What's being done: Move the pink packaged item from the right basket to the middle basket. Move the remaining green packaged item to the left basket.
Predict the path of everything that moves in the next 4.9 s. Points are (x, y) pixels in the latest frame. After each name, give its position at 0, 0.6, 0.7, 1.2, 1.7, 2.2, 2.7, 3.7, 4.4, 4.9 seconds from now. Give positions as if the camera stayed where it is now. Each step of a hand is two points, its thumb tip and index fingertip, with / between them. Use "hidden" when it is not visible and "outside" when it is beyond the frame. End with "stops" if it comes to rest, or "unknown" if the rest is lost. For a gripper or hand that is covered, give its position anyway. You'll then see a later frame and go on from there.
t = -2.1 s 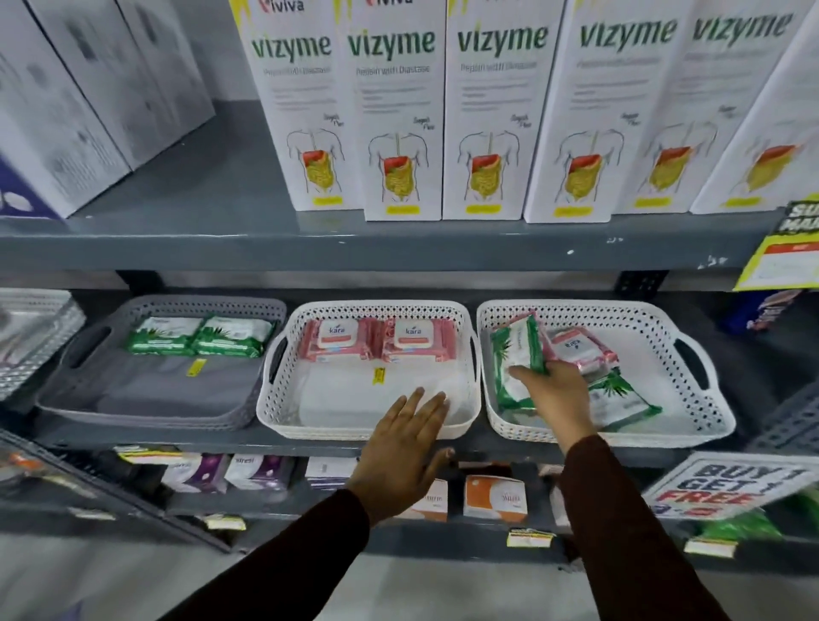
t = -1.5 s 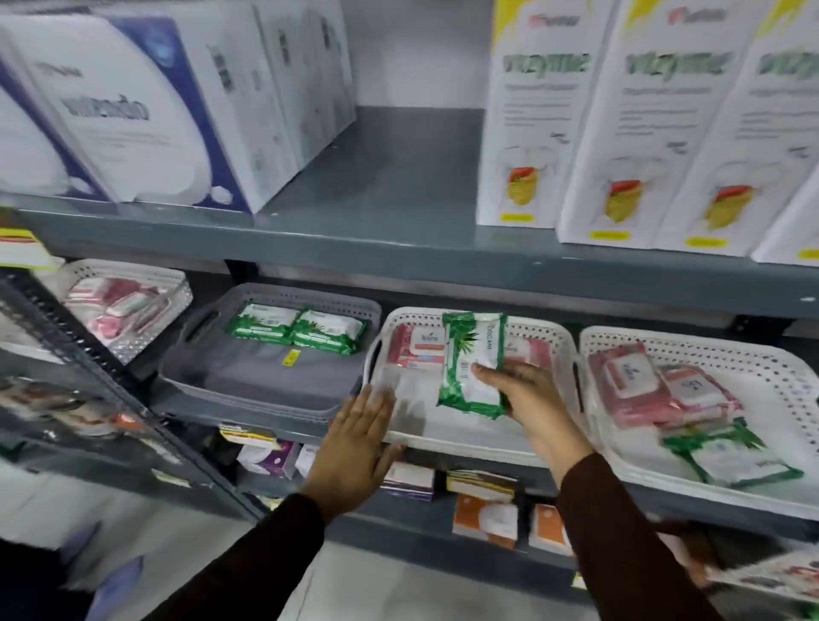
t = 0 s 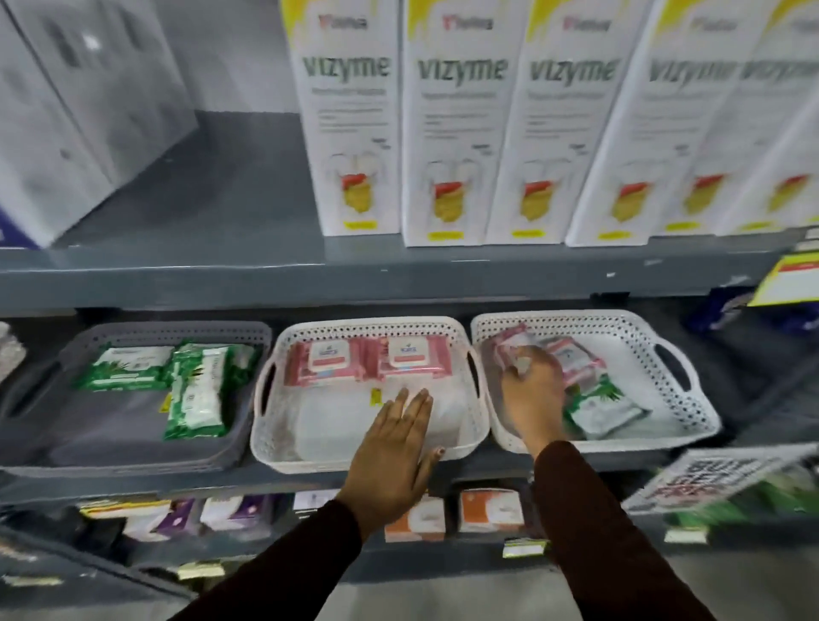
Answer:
pink Kara wipes pack: (514, 348) (516, 346) (511, 329) (415, 385) stops
pink Kara wipes pack: (573, 360) (573, 360) (573, 360) (573, 360) (565, 360) (549, 324) (319, 400) (318, 407) stops
green wipes pack: (604, 408) (604, 408) (604, 408) (604, 408) (604, 408) (604, 408) (604, 408) (566, 391) (132, 391) (124, 396)
left hand: (438, 446)/(428, 398) (444, 449)/(430, 405) (428, 447)/(413, 403) (390, 489)/(381, 442) (393, 492)/(375, 442) (358, 501)/(342, 451) (307, 502)/(295, 456) (419, 492)/(414, 450) (108, 501)/(101, 457) (103, 501)/(95, 455)
right hand: (509, 371)/(509, 360) (509, 363)/(541, 325) (504, 352)/(538, 316) (424, 412)/(417, 370) (529, 374)/(554, 348) (536, 323)/(574, 321) (333, 420)/(317, 382) (548, 394)/(562, 373) (114, 432)/(108, 376) (134, 402)/(139, 379)

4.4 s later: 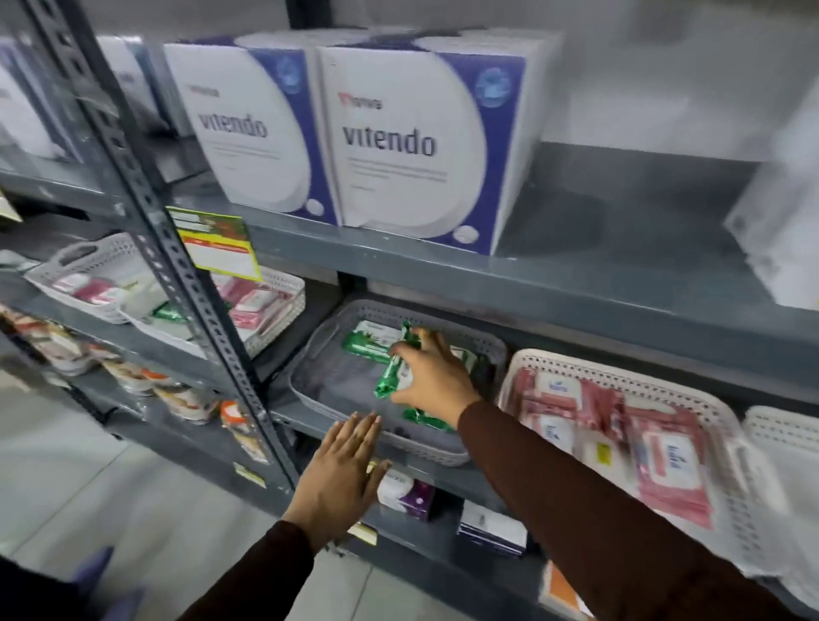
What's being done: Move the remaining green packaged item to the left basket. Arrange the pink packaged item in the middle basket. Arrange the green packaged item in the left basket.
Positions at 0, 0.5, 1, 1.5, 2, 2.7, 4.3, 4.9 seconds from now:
green wipes pack: (431, 399) (431, 399) (431, 399) (431, 399) (431, 399) (431, 399) (431, 399) (425, 376)
pink Kara wipes pack: (669, 464) (669, 464) (666, 461) (668, 461) (663, 476) (690, 478) (653, 469) (652, 469)
green wipes pack: (401, 368) (377, 366) (377, 366) (377, 366) (377, 366) (377, 366) (377, 366) (373, 357)
left hand: (389, 460)/(377, 417) (382, 457)/(371, 413) (561, 485)/(554, 460) (578, 469)/(540, 426) (635, 497)/(640, 492) (570, 386)/(555, 381) (545, 425)/(559, 424) (392, 380)/(349, 346)
right hand: (389, 400)/(391, 350) (402, 378)/(404, 359) (653, 481)/(678, 453) (649, 477)/(681, 460) (664, 498)/(659, 457) (589, 448)/(563, 440) (641, 466)/(642, 435) (396, 382)/(451, 359)

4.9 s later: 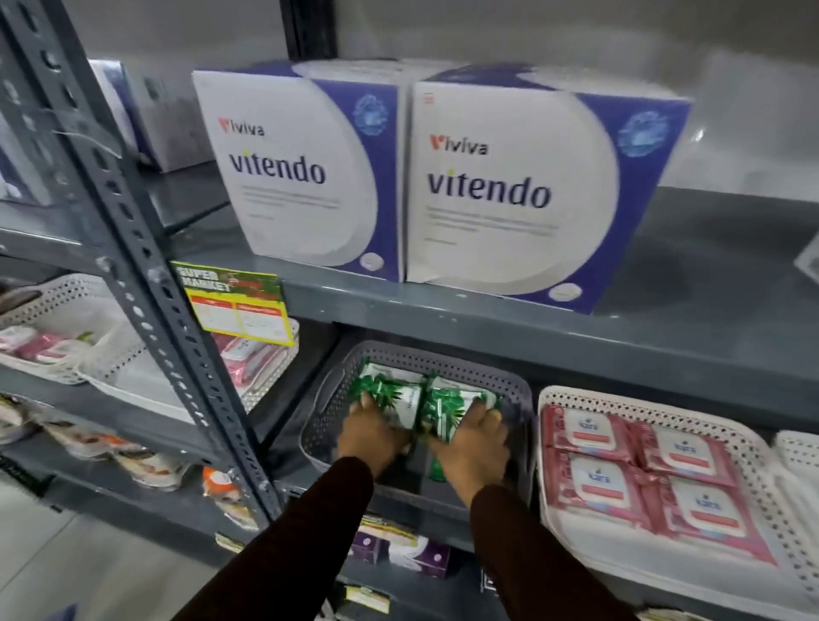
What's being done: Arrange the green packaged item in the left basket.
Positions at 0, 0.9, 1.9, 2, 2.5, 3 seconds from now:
green wipes pack: (449, 424) (452, 453) (444, 446) stops
pink Kara wipes pack: (708, 511) (708, 511) (708, 511) (708, 511) (683, 509) (696, 510)
green wipes pack: (390, 407) (381, 433) (387, 430) (389, 429) (376, 427) (376, 427)
left hand: (416, 432)/(361, 396) (391, 448)/(394, 411) (409, 393)/(415, 372) (410, 392)/(415, 371) (612, 454)/(606, 410) (631, 459)/(612, 419)
right hand: (424, 437)/(479, 404) (464, 476)/(448, 434) (444, 402)/(443, 379) (444, 401)/(446, 379) (678, 469)/(680, 438) (694, 474)/(690, 439)

